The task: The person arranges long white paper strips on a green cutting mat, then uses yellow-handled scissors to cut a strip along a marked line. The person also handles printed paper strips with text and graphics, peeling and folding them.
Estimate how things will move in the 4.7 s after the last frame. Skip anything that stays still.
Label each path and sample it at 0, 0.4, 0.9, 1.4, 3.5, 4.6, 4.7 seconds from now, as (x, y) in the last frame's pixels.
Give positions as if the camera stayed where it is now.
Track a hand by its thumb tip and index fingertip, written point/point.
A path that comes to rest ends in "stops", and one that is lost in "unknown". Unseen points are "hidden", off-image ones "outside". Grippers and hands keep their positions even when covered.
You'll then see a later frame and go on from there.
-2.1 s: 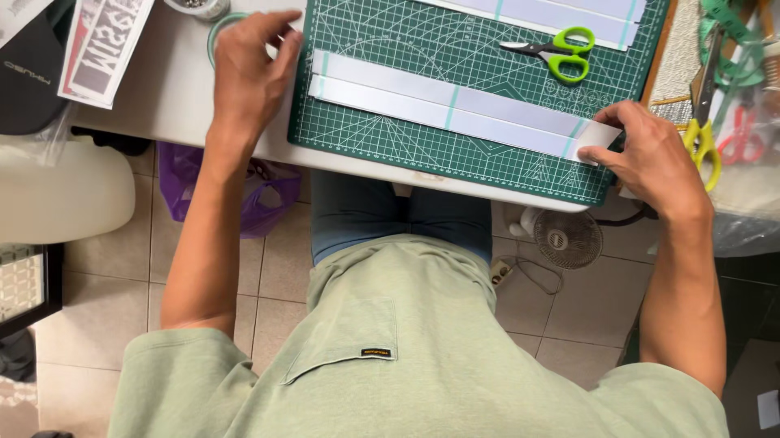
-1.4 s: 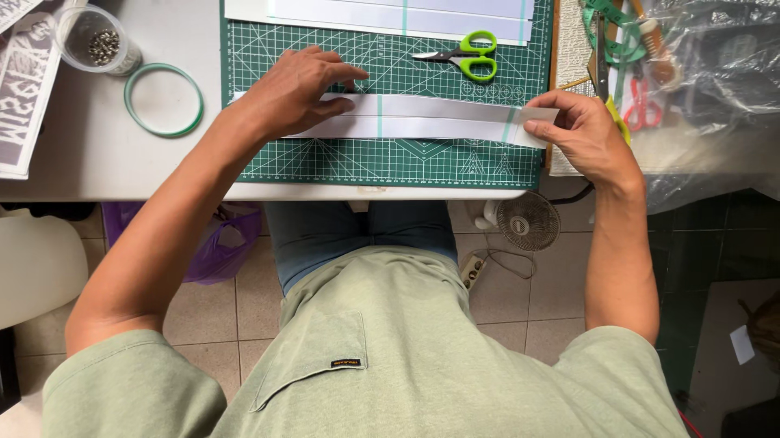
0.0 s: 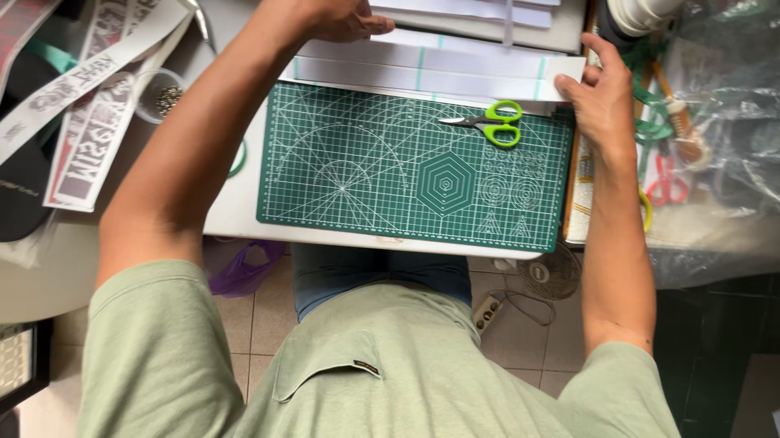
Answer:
red printed paper strip: hidden hidden hidden hidden (4, 75) (399, 276) (392, 251)
left hand: (392, 26)/(365, 20) (364, 33)/(356, 20) (290, 141)/(274, 134) (267, 181)/(244, 168) (11, 95)/outside (388, 303)/(429, 251) (386, 272)/(428, 211)
right hand: (557, 82)/(582, 37) (555, 79)/(584, 36) (508, 160)/(516, 153) (482, 169)/(491, 171) (470, 172)/(477, 171) (511, 215)/(512, 178) (506, 216)/(527, 178)

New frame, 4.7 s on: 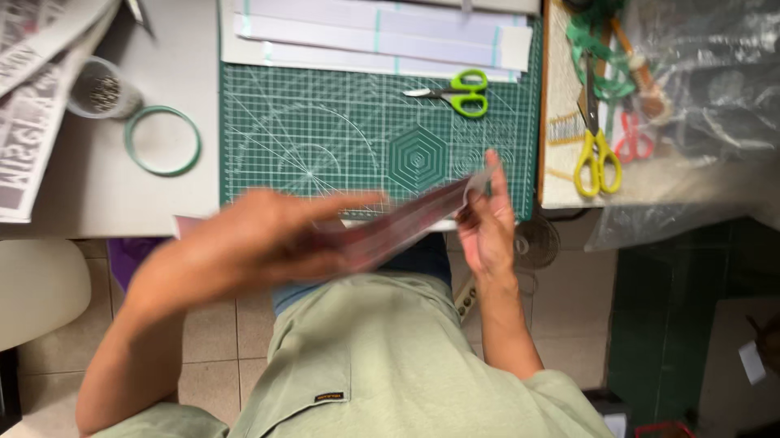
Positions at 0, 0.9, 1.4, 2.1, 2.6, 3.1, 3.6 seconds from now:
red printed paper strip: (360, 241) (365, 176) (373, 175) (373, 172) (371, 175) (392, 166) (382, 183)
left hand: (351, 264)/(389, 194) (262, 184)/(249, 171) (322, 215)/(302, 180) (320, 211)/(305, 179) (321, 205)/(308, 175) (386, 230)/(395, 232) (343, 180)/(376, 180)
right hand: (474, 192)/(492, 151) (499, 188)/(502, 176) (471, 178)/(471, 168) (471, 169)/(500, 136) (488, 180)/(498, 174) (491, 205)/(485, 187) (489, 217)/(484, 196)

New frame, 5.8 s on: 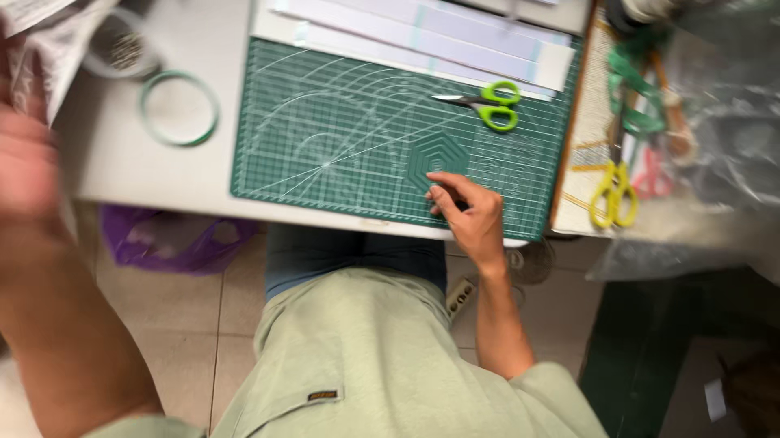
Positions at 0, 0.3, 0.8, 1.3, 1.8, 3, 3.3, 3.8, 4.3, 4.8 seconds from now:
narrow white paper strip with two ribbons: (420, 28) (420, 28) (417, 40) (427, 31) (435, 25) (453, 22) stops
left hand: outside (329, 134)/(332, 114) (365, 161)/(363, 134) (366, 161)/(364, 135) (366, 154)/(364, 130) (375, 144)/(371, 121) (379, 142)/(374, 121) stops
right hand: (435, 189)/(431, 175) (568, 85)/(577, 64) (551, 91)/(567, 53) (576, 54)/(578, 47) (591, 12)/(583, 9) (601, 11)/(593, 17) (604, 12)/(617, 17) (604, 12)/(616, 21) (607, 12)/(608, 14) (607, 13)/(605, 13)

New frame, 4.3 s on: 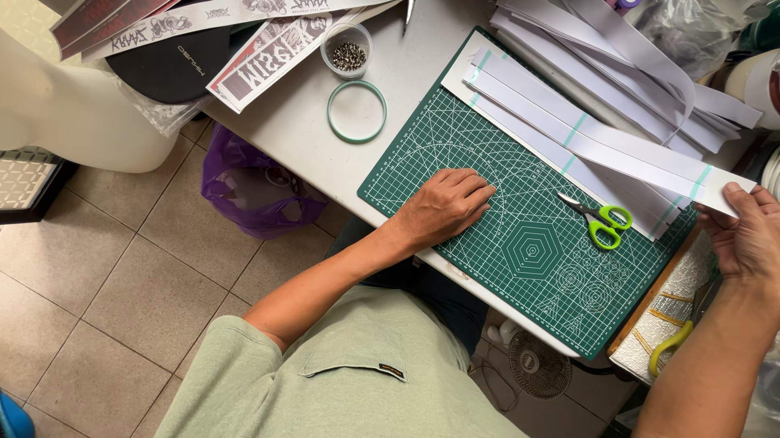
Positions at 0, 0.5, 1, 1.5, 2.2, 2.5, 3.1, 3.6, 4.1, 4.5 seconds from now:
narrow white paper strip with two ribbons: (592, 139) (593, 140) (579, 154) (545, 223) (487, 237) stops
left hand: (486, 207)/(491, 189) (487, 206)/(491, 189) (571, 217)/(584, 225) (514, 199)/(524, 202) (388, 196)/(403, 184) (366, 201)/(366, 174) (371, 276)/(365, 252) (446, 252)/(444, 242) (480, 163)/(511, 130) (481, 168)/(513, 134)
right hand: (730, 189)/(729, 191) (729, 191)/(727, 189) (714, 235)/(711, 224) (615, 348)/(626, 326) (599, 300)/(610, 272) (617, 296)/(641, 277) (472, 357)/(477, 357) (450, 372)/(441, 364) (440, 365)/(422, 363) (441, 363)/(418, 363)

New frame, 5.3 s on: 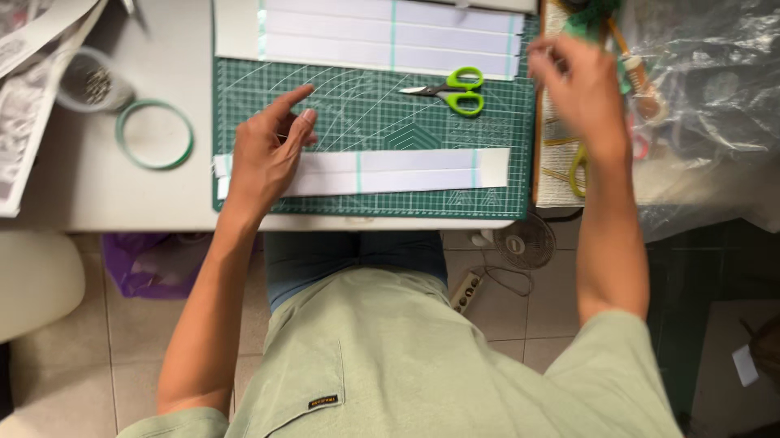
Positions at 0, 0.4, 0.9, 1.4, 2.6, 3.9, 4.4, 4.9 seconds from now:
wide white paper strip with three ribbons: (380, 33) (380, 33) (380, 33) (373, 32) (378, 37) (375, 58) (378, 60) (381, 52)
small green-handled scissors: (451, 91) (451, 91) (451, 91) (451, 91) (451, 91) (482, 120) (482, 111) (482, 111)
left hand: (316, 115)/(313, 89) (284, 156)/(293, 136) (226, 26)/(212, 11) (245, 31)/outside (248, 64)/(220, 34) (312, 56)/(299, 16) (323, 67)/(300, 32) (337, 82)/(311, 25)
right hand: (534, 58)/(532, 50) (525, 29)/(530, 16) (534, 20)/(536, 11) (542, 40)/(541, 31) (539, 50)/(539, 39) (495, 137)/(482, 89) (485, 41)/(482, 17) (441, 39)/(429, 2)

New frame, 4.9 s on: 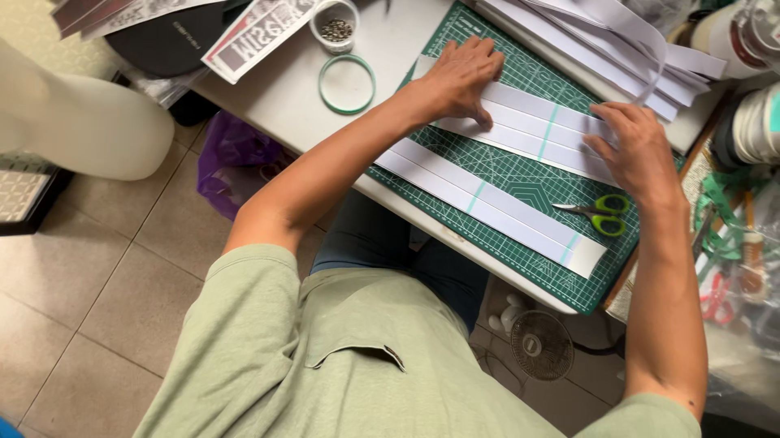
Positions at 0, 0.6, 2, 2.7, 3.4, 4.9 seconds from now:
wide white paper strip with three ribbons: (534, 127) (536, 135) (400, 137) (399, 142) (401, 202) (429, 227)
yellow-handled scissors: (694, 277) (694, 277) (694, 277) (694, 277) (619, 376) (385, 337)
left hand: (486, 129)/(494, 79) (488, 114)/(500, 85) (382, 206)/(383, 197) (372, 237)/(382, 228) (389, 246)/(399, 242) (419, 285)/(421, 276)
right hand: (588, 142)/(595, 110) (582, 140)/(592, 121) (450, 104)/(438, 84) (742, 331)/(743, 320) (631, 352)/(663, 340) (402, 376)/(416, 339)

